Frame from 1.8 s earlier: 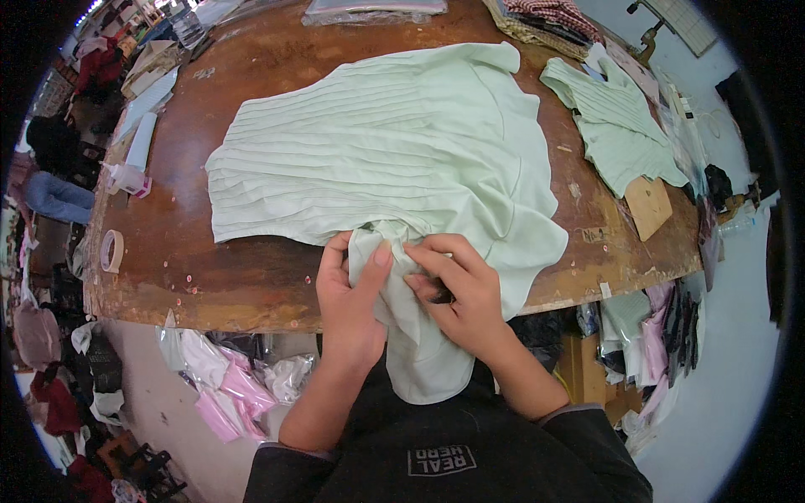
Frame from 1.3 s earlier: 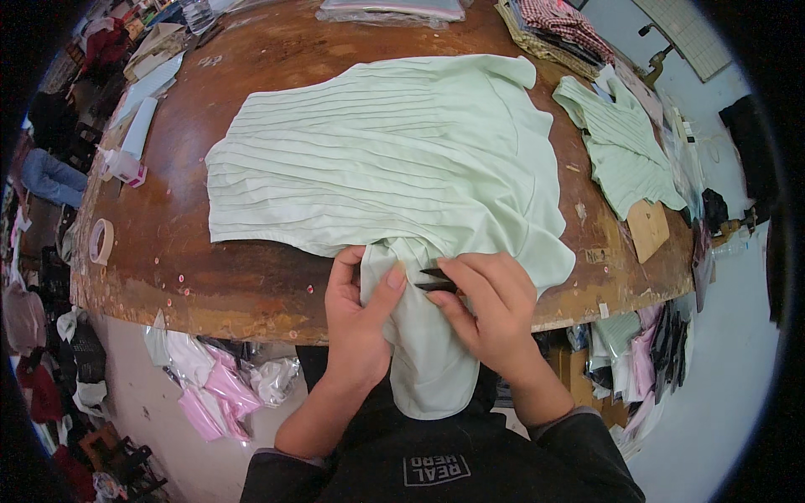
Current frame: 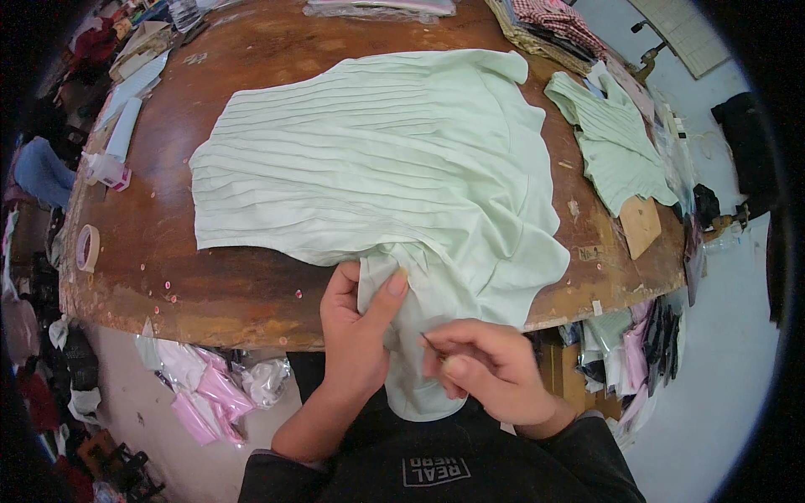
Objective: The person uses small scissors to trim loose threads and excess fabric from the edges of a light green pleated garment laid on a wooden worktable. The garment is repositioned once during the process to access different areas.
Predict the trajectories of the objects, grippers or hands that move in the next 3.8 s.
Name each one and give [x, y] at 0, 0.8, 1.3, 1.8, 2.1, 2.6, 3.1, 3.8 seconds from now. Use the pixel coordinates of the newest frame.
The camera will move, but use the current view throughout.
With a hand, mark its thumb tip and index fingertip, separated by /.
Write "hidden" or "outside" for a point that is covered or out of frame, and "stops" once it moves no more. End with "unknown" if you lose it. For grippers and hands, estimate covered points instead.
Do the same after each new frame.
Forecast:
small yellow-handled thread snips: [440, 357] [440, 324] [442, 324] [442, 326] [452, 332] [447, 329] stops
left hand: [397, 273]/[382, 273] [406, 283]/[383, 292] [406, 286]/[385, 295] [408, 288]/[388, 296] [394, 283]/[388, 266] [406, 278]/[406, 262] [410, 284]/[408, 266] [412, 278]/[412, 263]
right hand: [448, 357]/[428, 331] [441, 317]/[420, 317] [440, 315]/[421, 317] [438, 321]/[424, 322] [431, 343]/[429, 314] [447, 323]/[426, 322] stops

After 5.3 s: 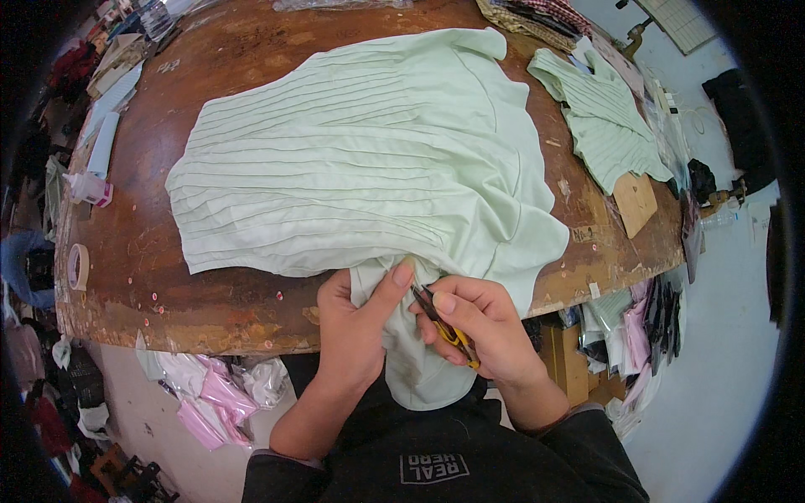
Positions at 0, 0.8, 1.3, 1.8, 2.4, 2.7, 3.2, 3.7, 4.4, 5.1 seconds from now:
small yellow-handled thread snips: [441, 322] [440, 324] [438, 331] [454, 293] [460, 294] [445, 289] [432, 295] [443, 290] [434, 293] [451, 288]
left hand: [401, 262]/[406, 261] [400, 272]/[405, 271] [409, 264]/[400, 249] [396, 268]/[396, 254] [398, 266]/[396, 251] [395, 269]/[398, 257] [398, 270]/[398, 259] [398, 271]/[399, 257] [399, 271]/[402, 257] [404, 275]/[386, 246]
right hand: [441, 294]/[417, 313] [434, 298]/[415, 314] [416, 340]/[417, 317] [438, 300]/[455, 269] [436, 302]/[455, 273] [430, 293]/[445, 263] [429, 305]/[441, 278] [436, 301]/[449, 269] [434, 304]/[445, 274] [442, 299]/[457, 266]

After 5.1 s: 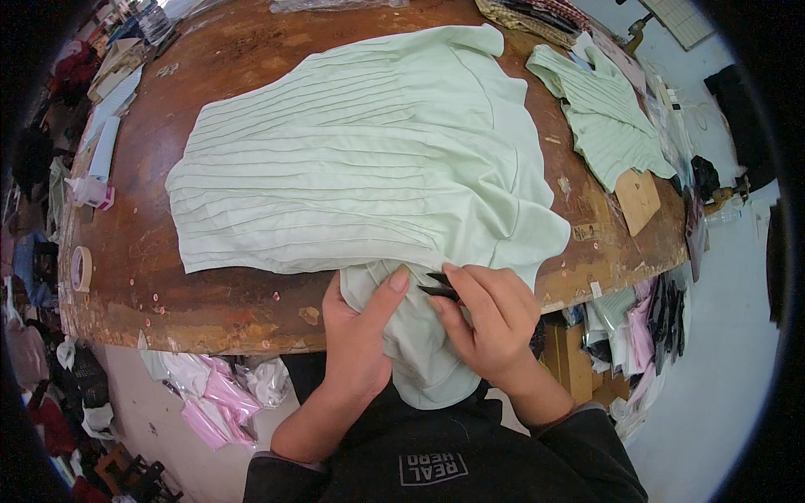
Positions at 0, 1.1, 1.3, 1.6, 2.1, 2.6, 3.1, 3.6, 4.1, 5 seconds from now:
small yellow-handled thread snips: [447, 288] [465, 313] [461, 308] [449, 301] [473, 289] [457, 285] [437, 285] [438, 285] [466, 288] [487, 313]
left hand: [398, 275]/[382, 246] [403, 271]/[393, 245] [404, 271]/[393, 247] stops
right hand: [438, 300]/[452, 266] [437, 308]/[438, 276] [435, 302]/[433, 273] [425, 293]/[431, 280] [443, 298]/[459, 274] [443, 295]/[454, 268] [441, 292]/[446, 271] [441, 294]/[448, 272] [446, 292]/[457, 267] [444, 314]/[446, 288]

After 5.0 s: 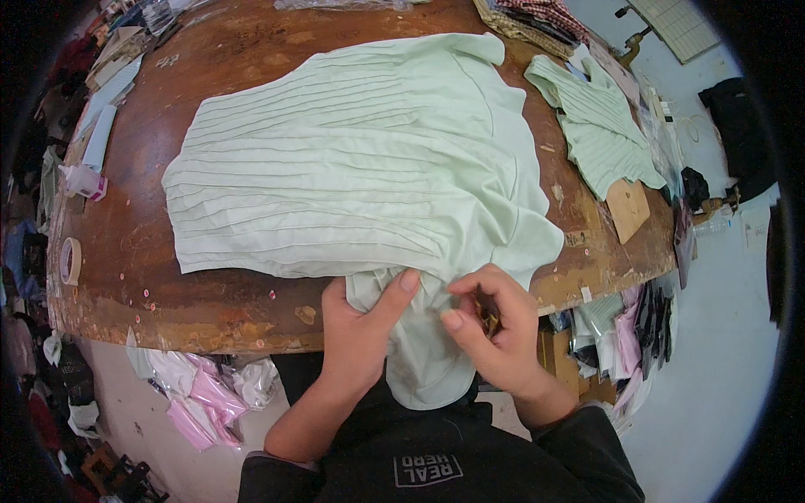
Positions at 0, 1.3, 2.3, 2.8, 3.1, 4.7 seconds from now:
small yellow-handled thread snips: [485, 314] [443, 337] [446, 328] [447, 324] [453, 331] [462, 280]
right hand: [444, 315]/[445, 289] [443, 314]/[417, 325] unknown

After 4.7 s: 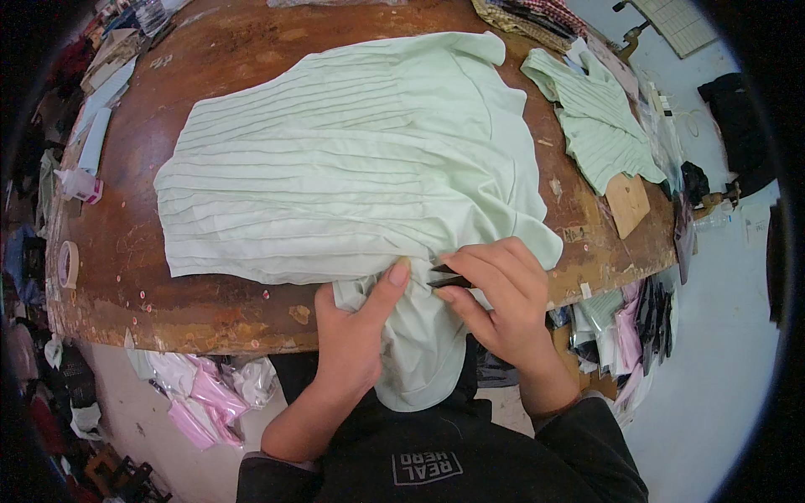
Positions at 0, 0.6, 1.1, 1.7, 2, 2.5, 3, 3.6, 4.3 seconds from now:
small yellow-handled thread snips: [457, 278] [440, 285] [436, 286] [480, 294] [459, 303] [469, 314] [473, 315] [466, 299] [465, 274]
left hand: [401, 266]/[388, 248] [402, 269]/[388, 248] [405, 272]/[390, 251] [407, 277]/[393, 253] [387, 298]/[375, 277] [374, 293]/[387, 281] [377, 294]/[390, 283] [395, 286]/[386, 285] [403, 274]/[399, 274]
right hand: [442, 293]/[450, 259] [439, 296]/[444, 267] [442, 293]/[445, 269] [436, 302]/[448, 272] [427, 301]/[434, 290] [428, 304]/[438, 297] [430, 304]/[438, 299] [431, 285]/[434, 291] [438, 295]/[446, 261]

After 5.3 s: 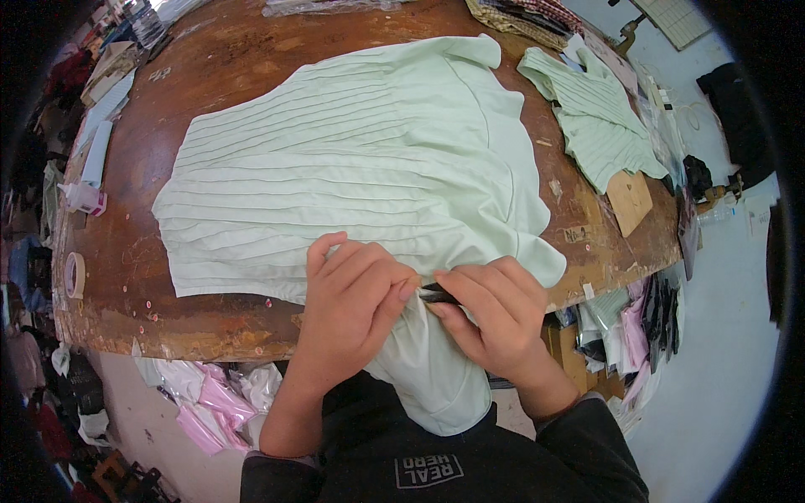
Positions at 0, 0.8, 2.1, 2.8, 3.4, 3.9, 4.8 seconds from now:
light green pleated skirt: [371, 184] [371, 184] [352, 174] [340, 165] stops
small yellow-handled thread snips: [443, 294] [432, 293] [409, 326] [412, 272] [414, 281] [405, 278] [450, 255]
left hand: [405, 284]/[403, 287] [406, 285]/[405, 284] [343, 250]/[363, 261] [343, 254]/[353, 245] [319, 245]/[343, 247] [349, 252]/[365, 248] [348, 260]/[352, 253]
right hand: [438, 304]/[447, 274] [436, 299]/[441, 277] [390, 319]/[381, 294] [386, 285]/[392, 246] [397, 274]/[389, 262] [380, 267]/[376, 245] [410, 246]/[416, 241]

